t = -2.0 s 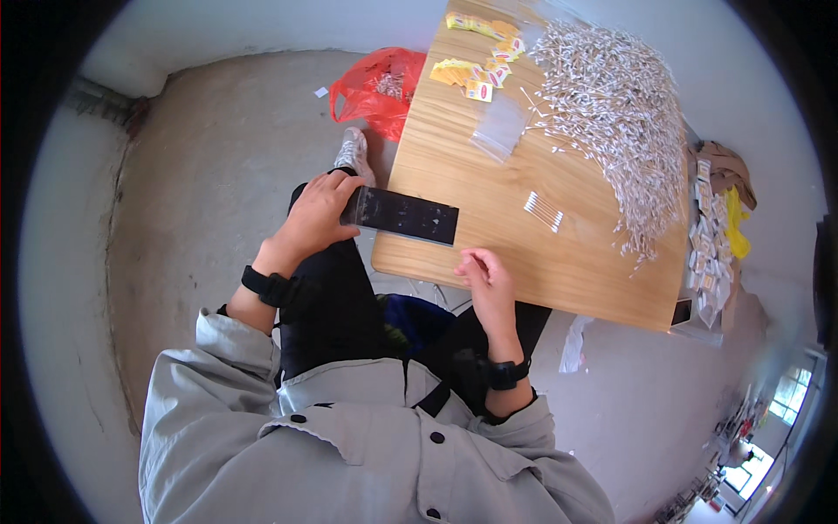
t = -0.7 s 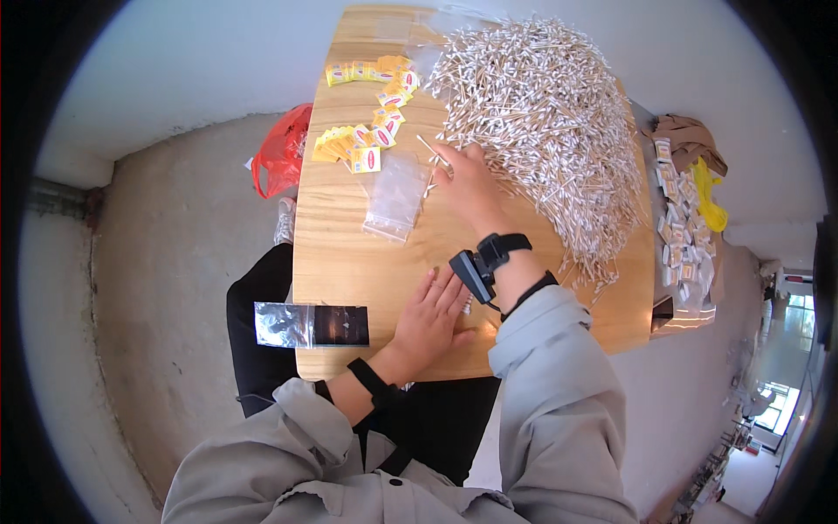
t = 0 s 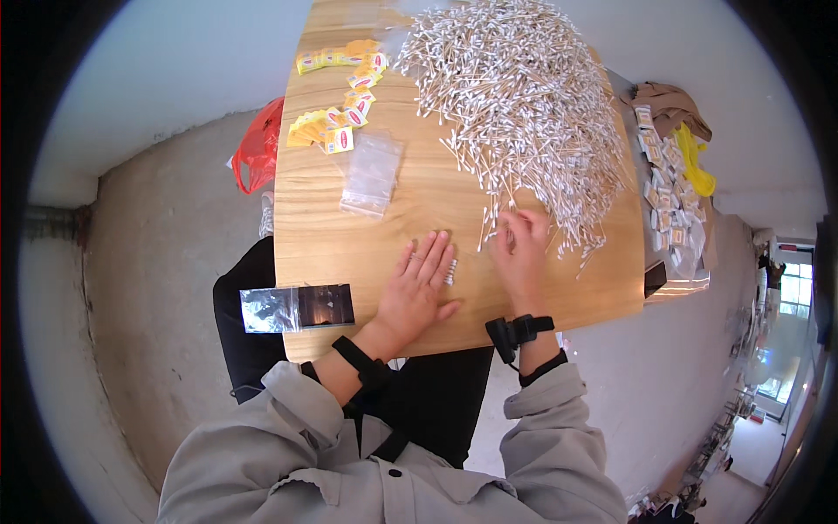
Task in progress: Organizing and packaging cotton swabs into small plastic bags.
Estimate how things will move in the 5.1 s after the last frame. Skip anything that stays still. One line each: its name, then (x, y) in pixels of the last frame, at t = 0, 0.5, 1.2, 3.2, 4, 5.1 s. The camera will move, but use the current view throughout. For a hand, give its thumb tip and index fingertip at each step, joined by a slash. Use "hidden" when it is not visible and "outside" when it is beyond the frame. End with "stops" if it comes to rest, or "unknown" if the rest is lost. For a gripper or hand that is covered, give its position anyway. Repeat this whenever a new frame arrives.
row of cotton swabs: (448, 271) (448, 271) (444, 290) (438, 302) (435, 296) (435, 289)
small bunch of cotton swabs: (498, 210) (483, 205) (457, 272) hidden hidden hidden
left hand: (457, 305)/(449, 245) (451, 314)/(447, 257) (455, 315)/(449, 257) (442, 333)/(438, 253) (458, 308)/(449, 216) unknown
right hand: (498, 230)/(504, 219) (483, 217)/(492, 203) (466, 229)/(462, 222) (480, 274)/(478, 261) (467, 250)/(471, 238) (473, 249)/(476, 236)

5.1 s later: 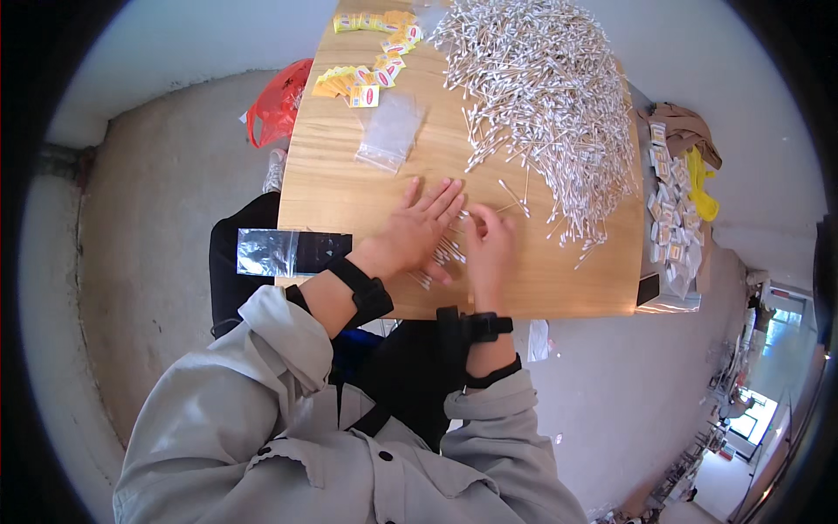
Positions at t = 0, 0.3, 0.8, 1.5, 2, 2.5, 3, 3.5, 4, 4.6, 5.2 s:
right hand: (478, 222)/(483, 210) (463, 220)/(465, 220) (480, 239)/(486, 219) (497, 241)/(493, 216) (497, 239)/(488, 212) (505, 258)/(496, 230) (509, 240)/(496, 215) (495, 244)/(485, 216) (488, 241)/(481, 215) (480, 235)/(483, 213) (485, 209)/(490, 202)

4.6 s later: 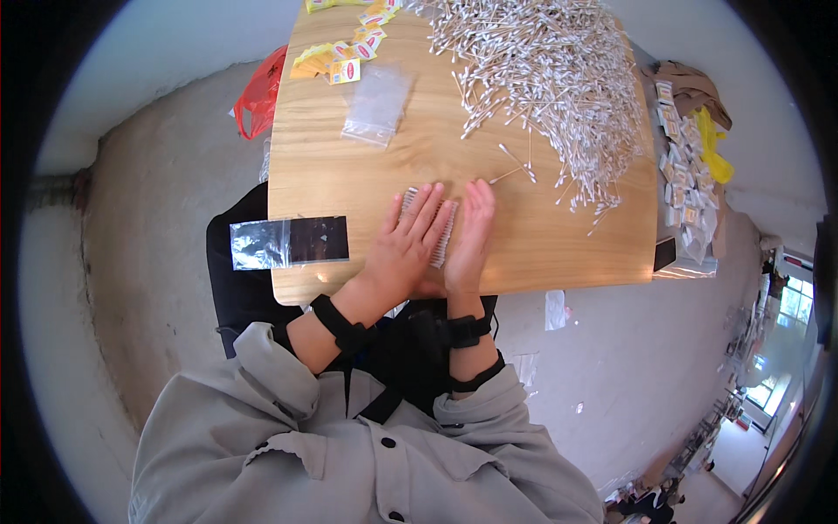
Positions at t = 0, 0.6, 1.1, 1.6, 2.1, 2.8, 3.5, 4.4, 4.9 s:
small bunch of cotton swabs: hidden hidden hidden hidden hidden hidden (482, 108) (450, 166) (452, 169)
right hand: (482, 204)/(483, 181) (486, 176)/(490, 168) (494, 167)/(494, 157) (461, 175)/(461, 168) (458, 192)/(456, 185) (487, 172)/(487, 168) (482, 117)/(493, 118) (466, 164)/(465, 157) (477, 156)/(478, 151)

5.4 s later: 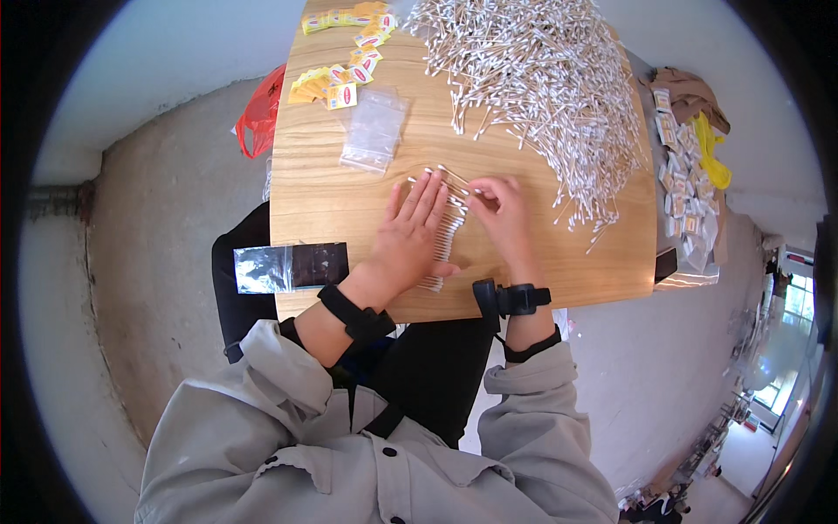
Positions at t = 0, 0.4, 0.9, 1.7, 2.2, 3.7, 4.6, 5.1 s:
small bunch of cotton swabs: hidden hidden hidden hidden hidden hidden (473, 107) (428, 159)
right hand: (471, 198)/(471, 189) (473, 203)/(475, 195) (465, 212)/(469, 196) (475, 216)/(481, 209) (491, 196)/(497, 181) (504, 194)/(490, 170) (467, 119)/(491, 114) (452, 172)/(450, 163)

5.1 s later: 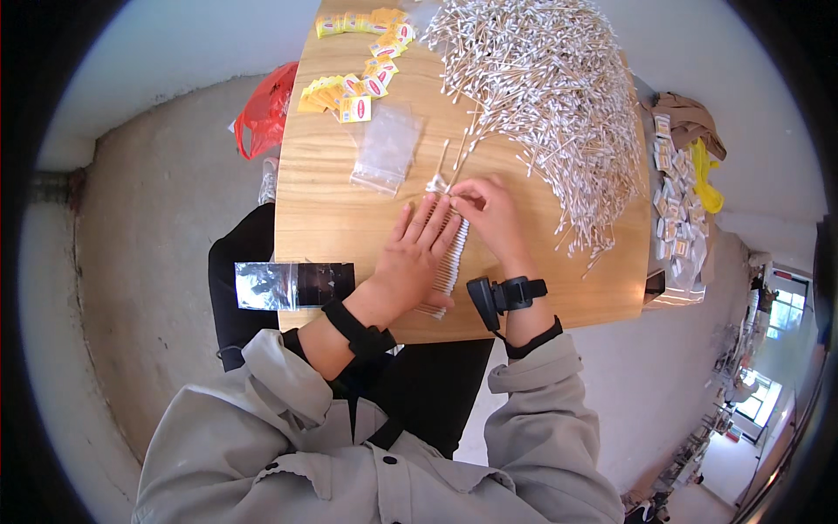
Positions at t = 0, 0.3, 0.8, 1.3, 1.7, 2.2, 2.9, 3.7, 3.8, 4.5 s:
right hand: (461, 197)/(460, 187) (461, 167)/(444, 155) (469, 170)/(476, 165) (496, 175)/(503, 174) (482, 178)/(483, 172) (497, 197)/(500, 186) (475, 213)/(480, 201) (479, 212)/(481, 199) (479, 212)/(482, 199) (480, 204)/(485, 198)

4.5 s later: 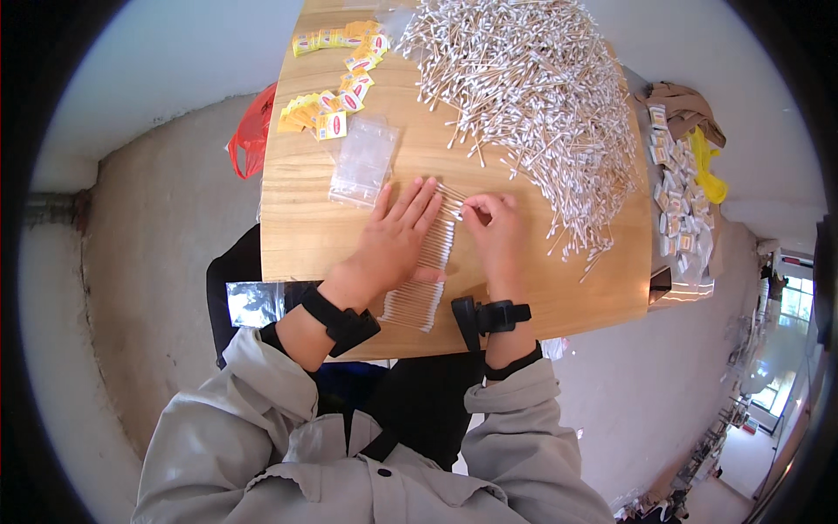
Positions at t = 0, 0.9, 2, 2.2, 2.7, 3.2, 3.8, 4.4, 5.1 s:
right hand: (466, 210)/(470, 204) (456, 227)/(463, 213) (463, 223)/(467, 217) (465, 221)/(472, 212) (468, 224)/(476, 216) (471, 226)/(475, 220) (491, 207)/(498, 192) (493, 183)/(487, 163) (502, 196)/(490, 174)

